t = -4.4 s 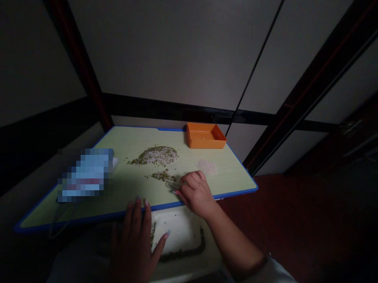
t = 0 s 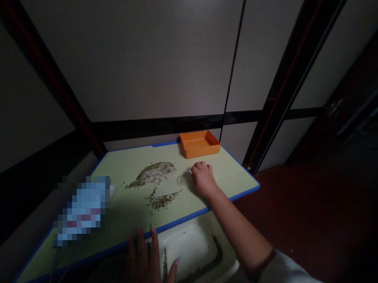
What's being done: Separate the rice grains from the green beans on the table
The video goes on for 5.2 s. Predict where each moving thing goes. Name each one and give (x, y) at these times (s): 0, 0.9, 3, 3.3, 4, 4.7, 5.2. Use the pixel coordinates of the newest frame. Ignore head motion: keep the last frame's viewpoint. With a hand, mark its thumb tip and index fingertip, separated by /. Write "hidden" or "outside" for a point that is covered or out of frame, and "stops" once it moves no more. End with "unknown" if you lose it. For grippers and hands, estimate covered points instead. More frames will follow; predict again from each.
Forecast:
clear plastic protractor: (185, 179) (188, 180) (186, 178) (182, 181) (177, 192) (179, 192) (178, 196)
right hand: (192, 172)/(191, 174) (193, 172)/(193, 176) (191, 172)/(193, 176) (184, 176)/(188, 179) (180, 183)/(183, 186) (182, 184)/(184, 187) (180, 189)/(184, 192)

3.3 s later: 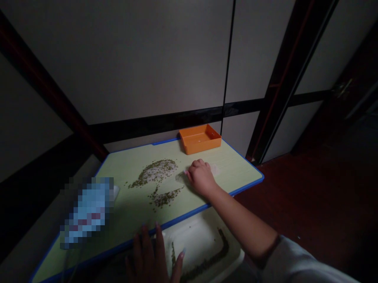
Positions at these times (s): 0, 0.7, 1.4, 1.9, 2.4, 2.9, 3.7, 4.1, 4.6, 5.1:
clear plastic protractor: (183, 178) (180, 188) (181, 188) (181, 192) (182, 192) (182, 190) (191, 184) stops
right hand: (185, 173)/(189, 175) (182, 180)/(185, 182) (184, 180)/(186, 183) (182, 185)/(186, 188) (183, 185)/(186, 188) (184, 183)/(186, 186) (193, 175)/(195, 179) stops

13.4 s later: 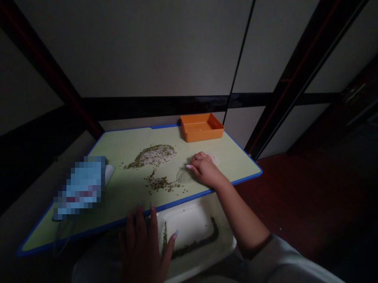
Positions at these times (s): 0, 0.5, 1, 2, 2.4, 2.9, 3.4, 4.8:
clear plastic protractor: (184, 175) (184, 175) (183, 176) (178, 179) (178, 182) (180, 188) (181, 192) (186, 171)
right hand: (187, 167)/(191, 171) (187, 167)/(191, 172) (186, 168)/(189, 172) (180, 172)/(185, 174) (179, 175)/(185, 178) (179, 180)/(186, 182) (179, 181)/(187, 185) (191, 164)/(194, 170)

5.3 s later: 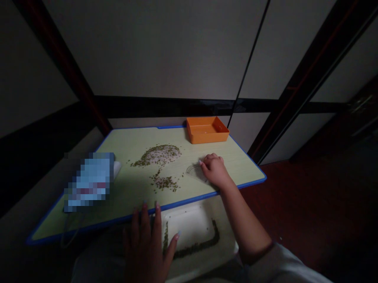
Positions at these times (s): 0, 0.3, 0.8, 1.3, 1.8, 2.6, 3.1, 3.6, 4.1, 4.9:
clear plastic protractor: (194, 170) (196, 168) (195, 170) (193, 171) (190, 173) (191, 170) (187, 169) (189, 173) (192, 175) (190, 182)
right hand: (200, 163)/(202, 170) (203, 161)/(204, 169) (200, 163)/(202, 171) (199, 164)/(201, 171) (195, 166)/(199, 174) (197, 163)/(200, 169) (192, 163)/(196, 168) (194, 166)/(197, 171) (196, 166)/(199, 173) (192, 173)/(196, 179)

